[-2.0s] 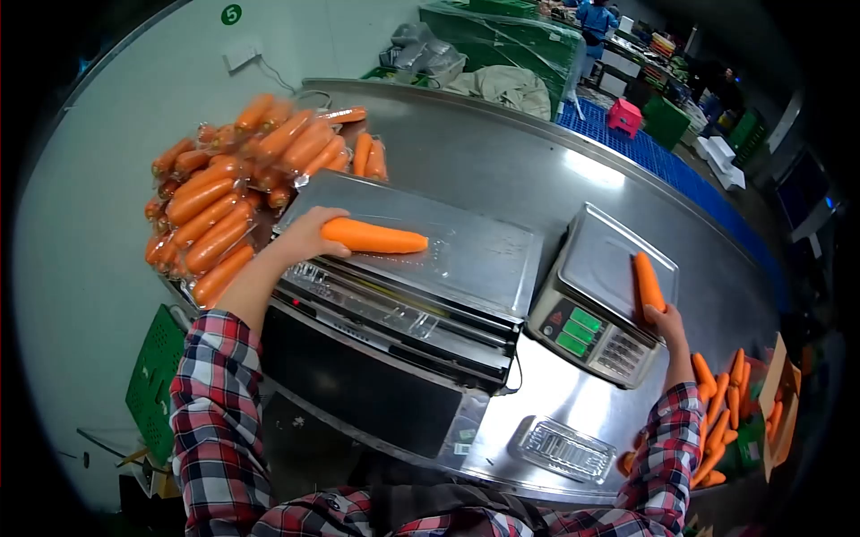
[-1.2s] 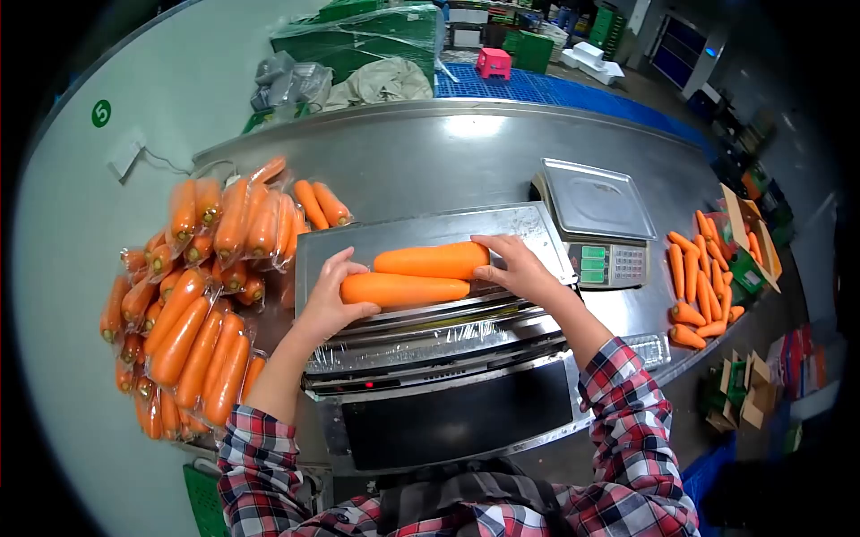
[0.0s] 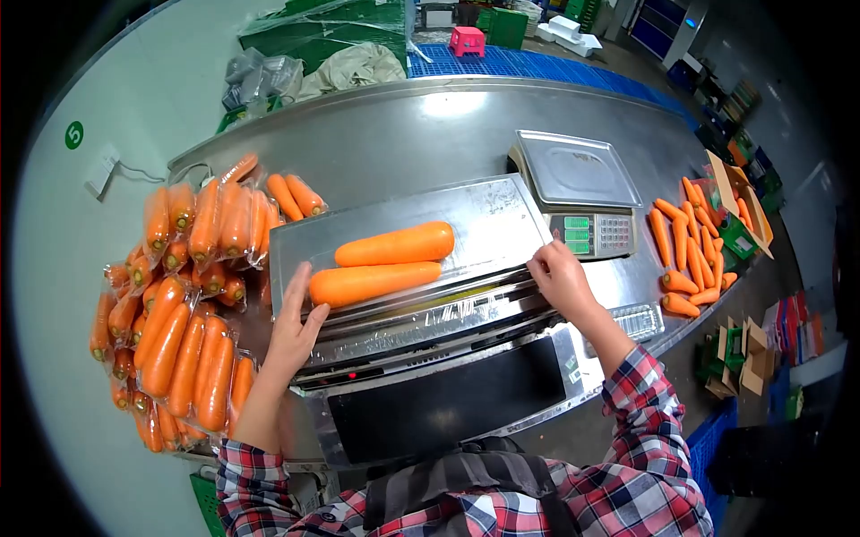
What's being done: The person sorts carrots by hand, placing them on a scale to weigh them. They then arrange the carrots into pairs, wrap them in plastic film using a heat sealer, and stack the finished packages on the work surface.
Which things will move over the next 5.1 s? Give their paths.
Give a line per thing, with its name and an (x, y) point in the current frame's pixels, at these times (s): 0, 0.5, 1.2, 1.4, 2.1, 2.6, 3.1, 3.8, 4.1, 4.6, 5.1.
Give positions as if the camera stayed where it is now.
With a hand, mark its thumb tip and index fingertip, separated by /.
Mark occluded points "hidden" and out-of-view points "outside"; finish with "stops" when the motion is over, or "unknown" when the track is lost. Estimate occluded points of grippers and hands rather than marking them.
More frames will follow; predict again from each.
orange carrot: (374, 282) (374, 282) (374, 282) (374, 282) (372, 285) (374, 300) (407, 441) (433, 493) (412, 512) (399, 488) (133, 263)
orange carrot: (395, 246) (395, 246) (395, 246) (395, 246) (396, 249) (398, 259) (421, 405) (469, 479) (458, 497) (421, 458) (162, 229)
clear plastic tray: (383, 264) (383, 264) (383, 264) (383, 264) (381, 271) (381, 280) (411, 421) (449, 475) (436, 487) (416, 461) (148, 248)
sheet of clear plastic film: hidden (386, 328) (336, 279) (347, 208) (383, 262) (384, 275) (409, 418) (444, 478) (425, 492) (405, 469) (147, 249)
left hand: (320, 305)/(309, 273) (294, 351)/(276, 359) (174, 287)/(181, 314) (204, 196)/(214, 193) (310, 266)/(299, 269) (301, 285)/(303, 295) (329, 441)/(328, 449) (361, 519)/(374, 491) (441, 468)/(444, 462) (345, 466)/(364, 458) (130, 300)/(139, 287)
right hand: (533, 262)/(540, 262) (495, 300)/(505, 304) (576, 191)/(586, 216) (515, 119)/(505, 130) (460, 229)/(455, 231) (462, 242)/(466, 253) (482, 377)/(490, 361) (435, 474)/(420, 470) (433, 484)/(411, 483) (466, 405)/(458, 423) (473, 394)/(456, 392)

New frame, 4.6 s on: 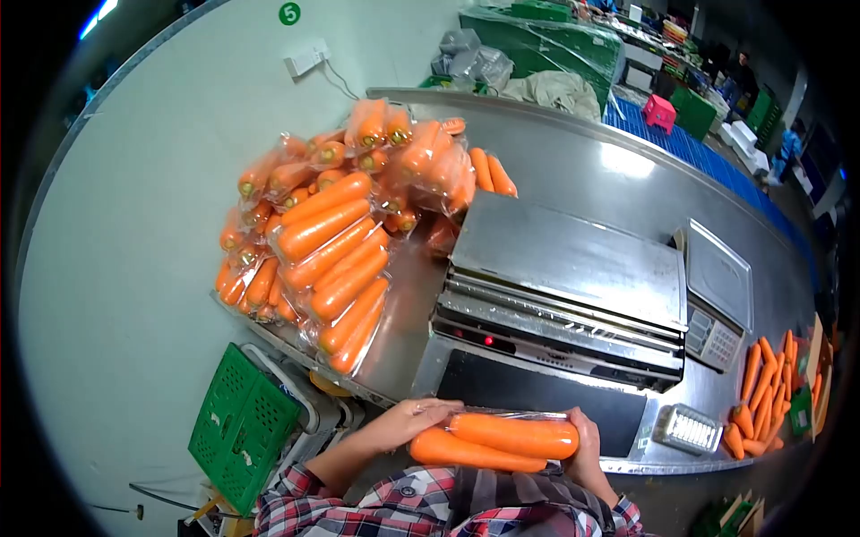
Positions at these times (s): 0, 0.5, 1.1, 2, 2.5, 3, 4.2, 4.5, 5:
orange carrot: (477, 452) (343, 140) hidden hidden hidden hidden hidden hidden hidden
orange carrot: (515, 435) (384, 131) hidden hidden hidden hidden hidden hidden hidden
orange carrot: (750, 372) (750, 372) (750, 372) (750, 372) (754, 366) (722, 398) (700, 405) (692, 405) (728, 303)
orange carrot: (767, 350) (767, 350) (767, 350) (767, 350) (767, 350) (767, 350) (718, 398) (706, 400) (736, 300)
clear plastic tray: (494, 440) (359, 138) hidden hidden hidden hidden hidden hidden hidden
clear plastic tray: hidden hidden hidden (677, 428) (668, 418) (663, 417) (663, 417) (676, 409) (722, 305)
sheet of clear plastic film: (494, 438) (361, 138) hidden hidden hidden hidden hidden hidden hidden
left hand: (446, 408)/(459, 413) (321, 166)/(332, 162) (640, 334)/(635, 309) (693, 444)/(698, 442) (700, 421)/(700, 411) (711, 404)/(720, 381) (689, 407)/(690, 386) (691, 390)/(682, 384) (719, 283)/(707, 273)
right hand: (581, 406)/(560, 421) (582, 404)/(568, 397) (691, 441)/(682, 435) (741, 440)/(737, 436) (745, 384)/(748, 383) (748, 394)/(745, 383) (728, 407)/(734, 394) (716, 417)/(712, 419) (749, 326)/(749, 317)

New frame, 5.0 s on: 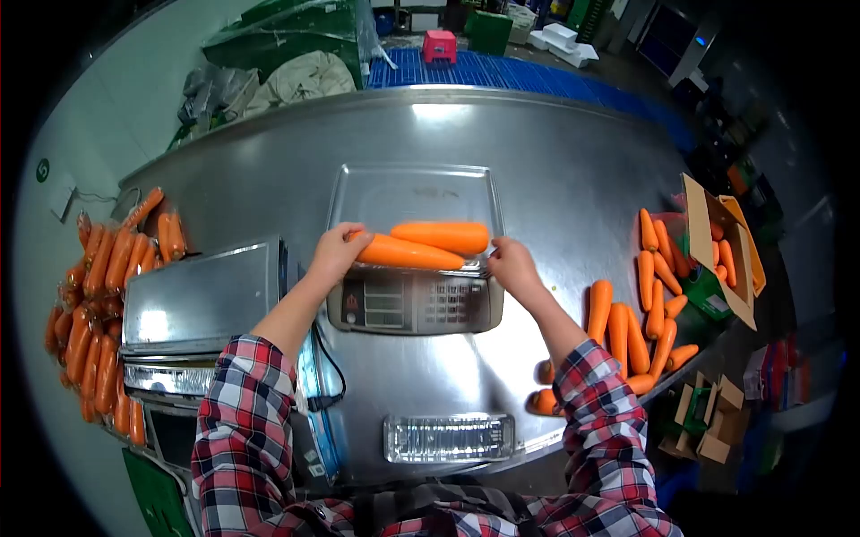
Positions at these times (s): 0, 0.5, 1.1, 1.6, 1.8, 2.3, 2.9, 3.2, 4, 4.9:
orange carrot: (407, 252) (393, 242) (386, 249) (166, 322) (155, 331) (155, 331) (155, 331) (155, 337) (181, 449) (168, 499)
orange carrot: (441, 236) (426, 227) (419, 231) (174, 304) (164, 313) (164, 313) (164, 313) (164, 316) (185, 432) (161, 474)
clear plastic tray: (425, 250) (408, 238) (400, 246) (170, 316) (161, 323) (161, 323) (161, 323) (160, 328) (184, 441) (166, 485)
sheet of clear plastic film: hidden hidden hidden hidden hidden (160, 374) (149, 306) (157, 327) (175, 435) (161, 473)
left hand: (368, 236)/(360, 227) (297, 193)/(296, 197) (335, 228)/(340, 229) (138, 320)/(141, 312) (127, 334)/(124, 325) (132, 372)/(129, 374) (109, 275)/(117, 277) (129, 308)/(128, 307) (144, 421)/(149, 429) (150, 503)/(158, 489)
right hand: (494, 258)/(494, 244) (520, 235)/(524, 225) (472, 250)/(475, 251) (196, 319)/(206, 312) (193, 336)/(204, 335) (204, 376)/(216, 381) (178, 243)/(182, 242) (181, 295)/(193, 300) (208, 434)/(220, 440) (161, 404)/(164, 409)

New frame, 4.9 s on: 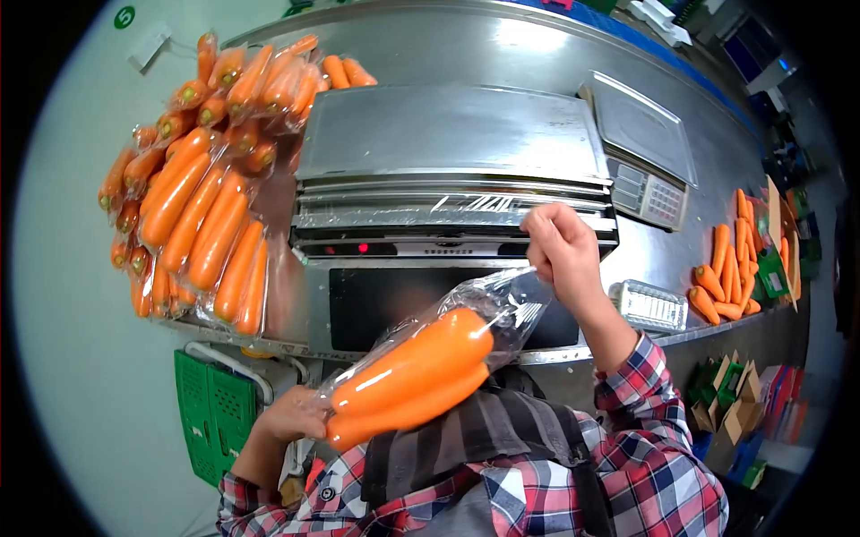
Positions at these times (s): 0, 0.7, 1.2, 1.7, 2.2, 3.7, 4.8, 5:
orange carrot: (407, 411) (394, 425) (336, 323) hidden hidden hidden hidden hidden
orange carrot: (414, 362) (437, 390) (358, 274) hidden hidden hidden hidden hidden
orange carrot: (730, 272) (730, 272) (730, 272) (730, 272) (730, 272) (709, 166) (682, 163) (675, 161)
clear plastic tray: (411, 384) (415, 404) (347, 299) hidden hidden hidden hidden hidden
sheet of clear plastic film: (437, 357) (407, 403) (340, 299) hidden hidden hidden hidden hidden
left hand: (330, 433)/(344, 401) (408, 340)/(473, 337) (238, 276)/(267, 279) (159, 117)/(170, 103) (649, 300)/(651, 294) (652, 287)/(659, 281) (670, 162)/(683, 142) (666, 155)/(679, 140)
right hand: (531, 218)/(525, 228) (480, 300)/(438, 316) (479, 283)/(450, 284) (526, 322)/(514, 317) (663, 305)/(653, 300) (709, 189)/(710, 181) (729, 289)/(726, 287) (734, 283)/(730, 281)

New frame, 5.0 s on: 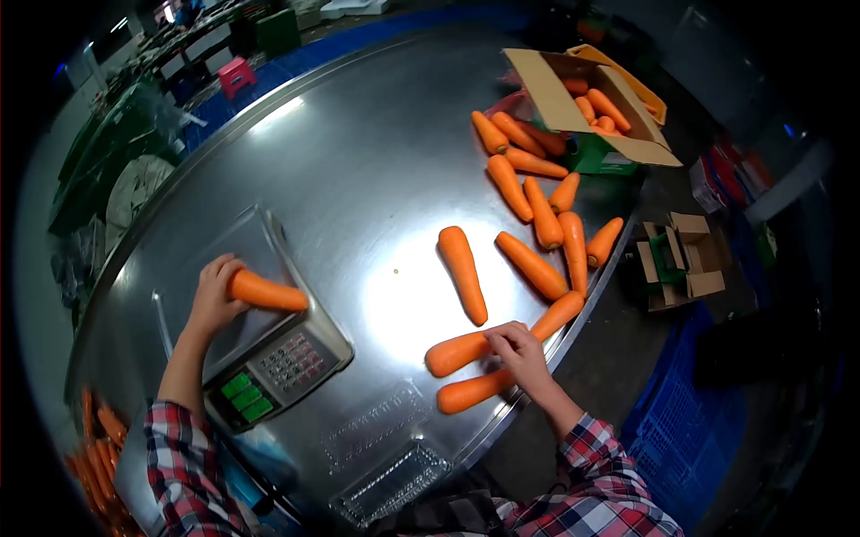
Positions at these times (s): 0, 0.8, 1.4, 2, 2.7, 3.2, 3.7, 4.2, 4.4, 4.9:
orange carrot: (265, 291) (369, 433) (359, 445) (340, 462) (338, 459) (338, 459) (338, 456) (310, 462) (228, 527) (148, 516)
orange carrot: (509, 187) (500, 169) (520, 189) (366, 418) (344, 425) (347, 427) (352, 421) (325, 415) (233, 480) (142, 491)
clear plastic tray: (375, 426) (375, 426) (375, 426) (375, 426) (375, 426) (375, 426) (356, 426) (332, 424) (246, 480) (149, 498)
left hand: (245, 307)/(241, 266) (356, 473)/(327, 443) (347, 472)/(322, 447) (335, 480)/(312, 453) (314, 460)/(293, 449) (313, 461)/(294, 449) (309, 459)/(293, 445) (278, 474)/(264, 457) (200, 528)/(190, 507) (134, 519)/(130, 508)
right hand: (494, 338)/(489, 336) (498, 175)/(511, 169) (517, 196)/(522, 148) (390, 426)/(389, 392) (375, 431)/(357, 413) (390, 425)/(362, 411) (394, 409)/(389, 376) (381, 404)/(381, 395) (277, 487)/(273, 478) (159, 503)/(156, 491)

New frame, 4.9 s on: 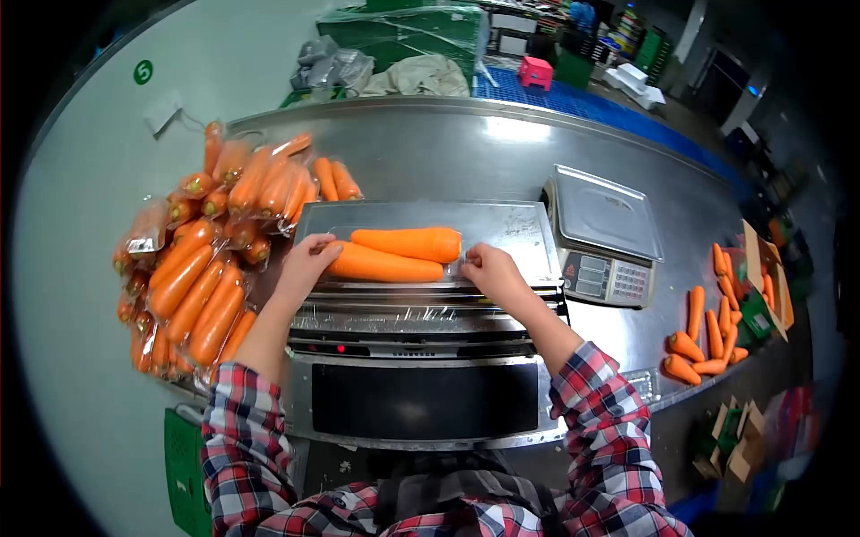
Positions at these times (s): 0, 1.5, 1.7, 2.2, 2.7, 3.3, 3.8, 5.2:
orange carrot: (384, 264) (381, 268) (382, 273) (378, 294) (377, 280) (383, 405) (384, 463) (228, 212)
orange carrot: (407, 243) (412, 247) (416, 251) (411, 272) (410, 259) (409, 382) (393, 427) (209, 182)
clear plastic tray: (396, 256) (394, 258) (397, 264) (395, 285) (395, 272) (396, 395) (388, 445) (221, 197)
sheet of clear plastic film: hidden (393, 246) (393, 261) (394, 283) (389, 268) (390, 386) (398, 428) (218, 197)
left hand: (336, 247)/(333, 238) (339, 228)/(337, 223) (344, 226)/(331, 229) (317, 232)/(324, 246) (322, 243)/(316, 254) (317, 379)/(315, 390) (315, 471)/(335, 458) (157, 236)/(182, 225)
right hand: (465, 268)/(470, 258) (454, 219)/(455, 221) (455, 222)/(460, 227) (462, 251)/(458, 253) (467, 245)/(466, 263) (468, 369)/(480, 376) (476, 356)/(476, 347) (461, 370)/(446, 375)

